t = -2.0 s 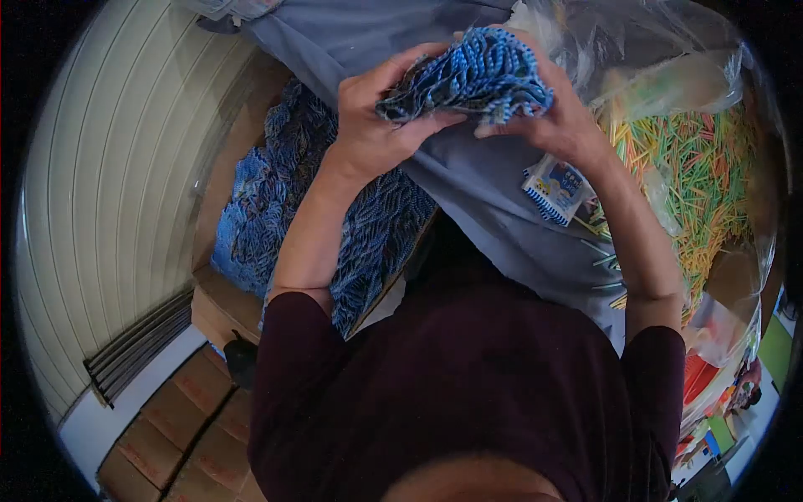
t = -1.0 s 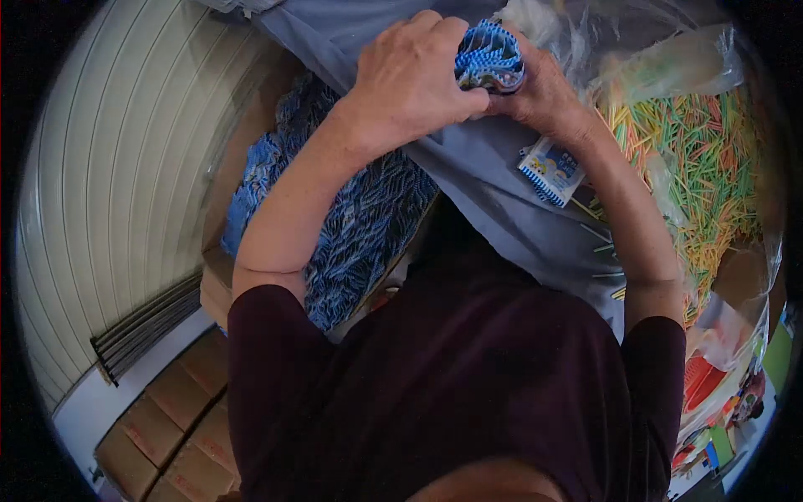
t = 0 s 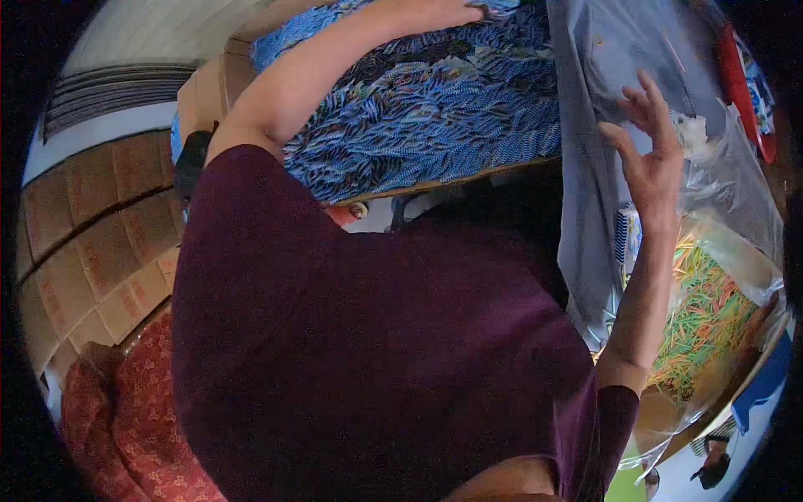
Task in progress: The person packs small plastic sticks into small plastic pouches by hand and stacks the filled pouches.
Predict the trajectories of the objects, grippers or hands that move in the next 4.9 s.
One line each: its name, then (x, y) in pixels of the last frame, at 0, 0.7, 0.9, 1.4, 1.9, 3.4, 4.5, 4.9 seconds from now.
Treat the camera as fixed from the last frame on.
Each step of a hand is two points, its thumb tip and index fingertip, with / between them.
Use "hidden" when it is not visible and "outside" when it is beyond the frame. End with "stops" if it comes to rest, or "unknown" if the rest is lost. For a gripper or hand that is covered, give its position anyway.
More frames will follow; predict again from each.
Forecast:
bundle of filled blue pouches: (487, 10) (461, 48) (483, 60) (483, 60) (483, 60) hidden hidden hidden
small blue printed pouch: (629, 238) (629, 238) (629, 238) (629, 238) (629, 238) (629, 238) (659, 234) (656, 244)
left hand: (465, 32)/(484, 4) (462, 44)/(461, 41) (472, 54)/(469, 40) (457, 34)/(463, 41) (479, 24)/(480, 18) (691, 135)/(692, 121) (641, 264)/(654, 253) (638, 261)/(651, 264)
right hand: (606, 123)/(636, 75) (633, 208)/(647, 177) (637, 215)/(652, 189) (634, 243)/(648, 221) (630, 241)/(641, 221) (644, 282)/(658, 274) (699, 270)/(702, 272) (705, 290)/(709, 293)

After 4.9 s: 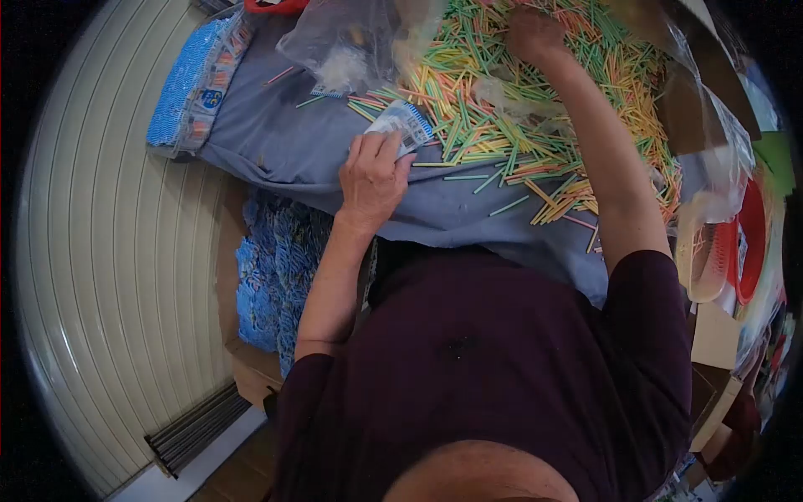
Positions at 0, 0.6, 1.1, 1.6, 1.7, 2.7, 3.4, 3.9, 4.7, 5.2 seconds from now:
small blue printed pouch: (400, 128) (403, 121) (402, 127) (400, 127) (401, 126) (467, 72) (506, 55) (515, 43) (524, 63) (554, 84)
bunch of colored plastic sticks: hidden hidden (546, 27) (528, 38) (527, 35) (560, 26) (564, 30) (586, 44) hidden hidden
left hand: (403, 157)/(401, 144) (407, 143)/(402, 140) (399, 147)/(399, 135) (393, 147)/(394, 137) (392, 144)/(390, 133) (458, 91)/(451, 78) (502, 72)/(496, 68) (545, 71)/(553, 60) (542, 56)/(551, 61) (579, 110)/(583, 107)
right hand: (512, 28)/(520, 21) (529, 37)/(529, 24) (529, 39)/(538, 35) (528, 45)/(526, 28) (533, 47)/(531, 29) (533, 2)/(517, 15) (550, 6)/(506, 14) (571, 35)/(561, 59) (579, 52)/(572, 59) (592, 94)/(594, 77)

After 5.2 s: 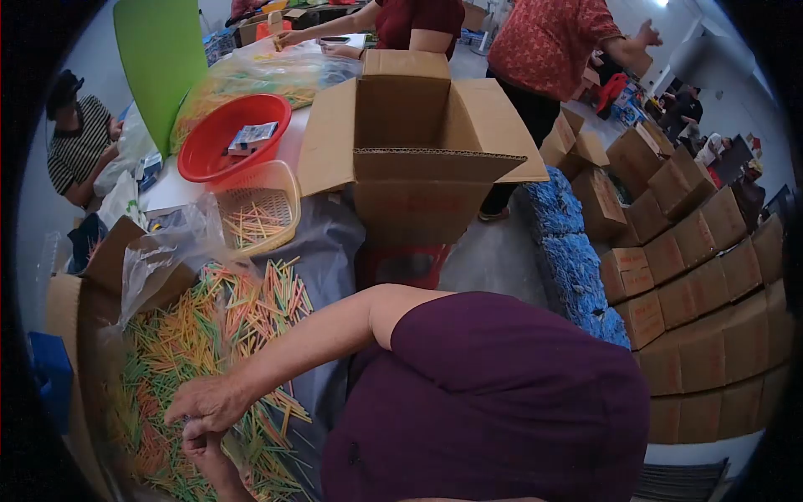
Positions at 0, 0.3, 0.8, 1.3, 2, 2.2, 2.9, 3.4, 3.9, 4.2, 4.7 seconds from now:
small blue printed pouch: (201, 433) (205, 453) (223, 476) (244, 493) outside outside outside outside outside outside outside
left hand: (207, 421)/(203, 416) (210, 452)/(206, 448) (226, 477)/(215, 470) (246, 492)/(238, 488) (262, 501)/(245, 492) outside outside outside outside outside outside
right hand: (192, 435)/(180, 428) (177, 417)/(167, 411) (202, 401)/(195, 400) (178, 411)/(172, 416) (274, 437)/(263, 431) (273, 448)/(263, 440) outside outside outside outside outside

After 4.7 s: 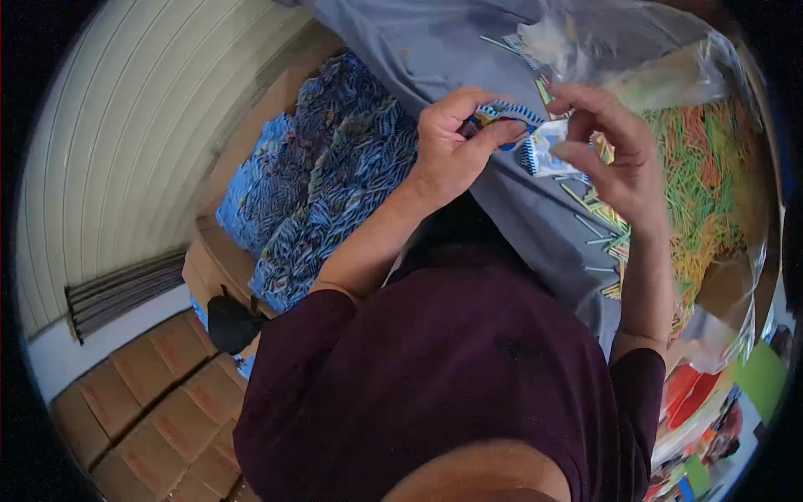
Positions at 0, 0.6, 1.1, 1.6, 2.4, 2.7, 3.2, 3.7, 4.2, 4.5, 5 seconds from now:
small blue printed pouch: (502, 124) (565, 145) (530, 195) (511, 112) (479, 74) stops
small blue printed pouch: (552, 151) (552, 151) (552, 151) (552, 151) (552, 151) (552, 151) (552, 151) (552, 151) (566, 137) stops
bunch of colored plastic sticks: hidden hidden hidden hidden hidden hidden hidden hidden hidden (718, 220) (736, 243)
left hand: (513, 128)/(513, 109) (551, 187)/(546, 152) (522, 214)/(519, 200) (507, 137)/(509, 113) (693, 430)/(693, 421) (699, 438)/(704, 426) (697, 371)/(703, 359) (663, 128)/(669, 122) (573, 172)/(578, 164) (580, 166)/(583, 160) (566, 159)/(576, 155)
right hand: (559, 145)/(552, 94) (587, 154)/(590, 132) (555, 191)/(539, 180) (664, 47)/(653, 15) (666, 244)/(667, 234) (664, 287)/(669, 281) (678, 278)/(684, 272) (692, 229)/(698, 213) (677, 221)/(681, 200) (710, 214)/(708, 202) (736, 220)/(723, 209)

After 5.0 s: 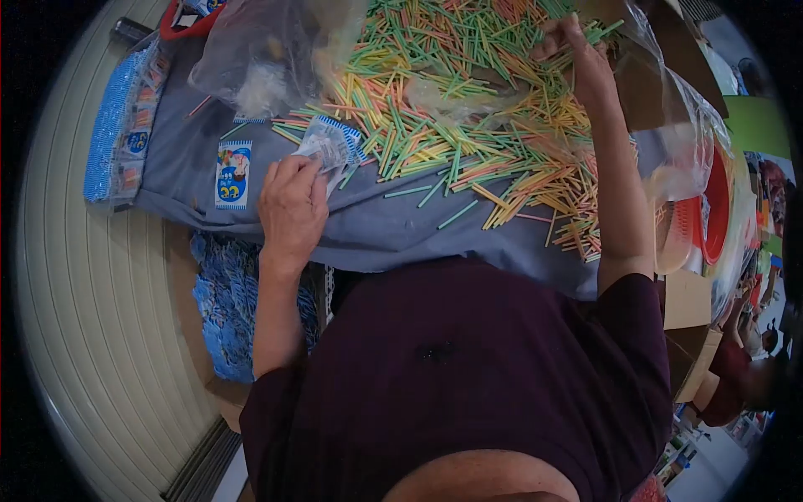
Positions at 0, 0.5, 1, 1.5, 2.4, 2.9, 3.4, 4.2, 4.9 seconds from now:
small blue printed pouch: (326, 148) (445, 79) (437, 57) (465, 48) (426, 53) (416, 88) (425, 77) (273, 143) (265, 193)
bunch of colored plastic sticks: (587, 38) (570, 19) (517, 10) (506, 12) (431, 53) hidden hidden hidden hidden
single yellow plastic stick: hidden hidden hidden hidden hidden (512, 15) (435, 58) hidden hidden
left hand: (317, 175)/(320, 163) (424, 106)/(418, 90) (428, 77)/(422, 64) (459, 65)/(457, 53) (398, 74)/(398, 54) (390, 110)/(385, 85) (410, 87)/(415, 71) (304, 174)/(278, 155) (298, 206)/(268, 195)
right hand: (558, 16)/(539, 23) outside/(520, 11) (517, 1)/(457, 15) outside (475, 50)/(460, 33) (499, 42)/(487, 13) (444, 49)/(424, 34) (272, 84)/(249, 75) (258, 183)/(236, 184)

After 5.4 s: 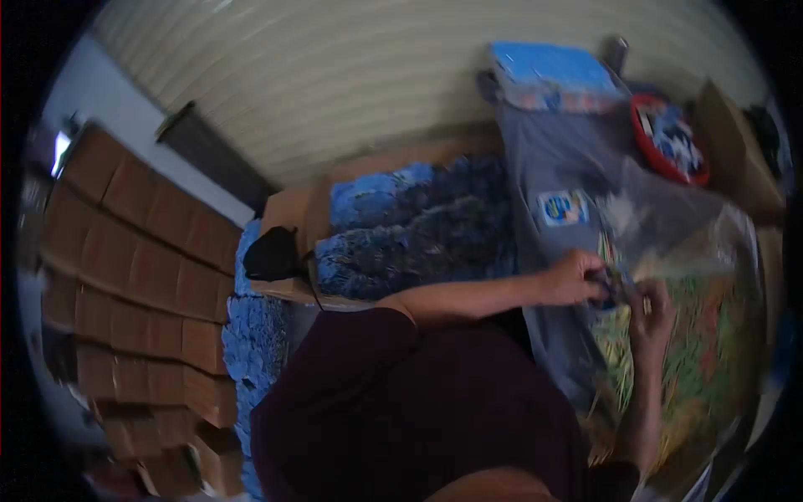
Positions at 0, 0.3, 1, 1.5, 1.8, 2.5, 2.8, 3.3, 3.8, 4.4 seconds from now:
small blue printed pouch: (611, 286) (606, 330) (573, 224) stops
small blue printed pouch: (600, 275) (600, 275) (600, 275) (611, 284) (612, 283) (612, 283) (612, 281) (677, 335) (685, 347) (697, 339)
bunch of colored plastic sticks: hidden hidden hidden hidden (697, 368) (689, 369) (692, 362) (717, 373) (712, 377) (720, 352)
left hand: (600, 298)/(608, 286) (596, 332)/(596, 323) (600, 294)/(610, 282) (603, 297)/(606, 295) (602, 288)/(608, 285) (598, 283)/(605, 282) (598, 279)/(602, 277) (661, 330)/(666, 324) (671, 342)/(675, 337) (684, 339)/(688, 333)
right hand: (633, 291)/(637, 291) (620, 338)/(629, 321) (692, 365)/(698, 360) (678, 384)/(686, 386) (690, 376)/(695, 380) (683, 352)/(676, 357) (690, 341)/(679, 346) (715, 340)/(697, 338) (730, 369)/(719, 346) (729, 325)/(710, 312)

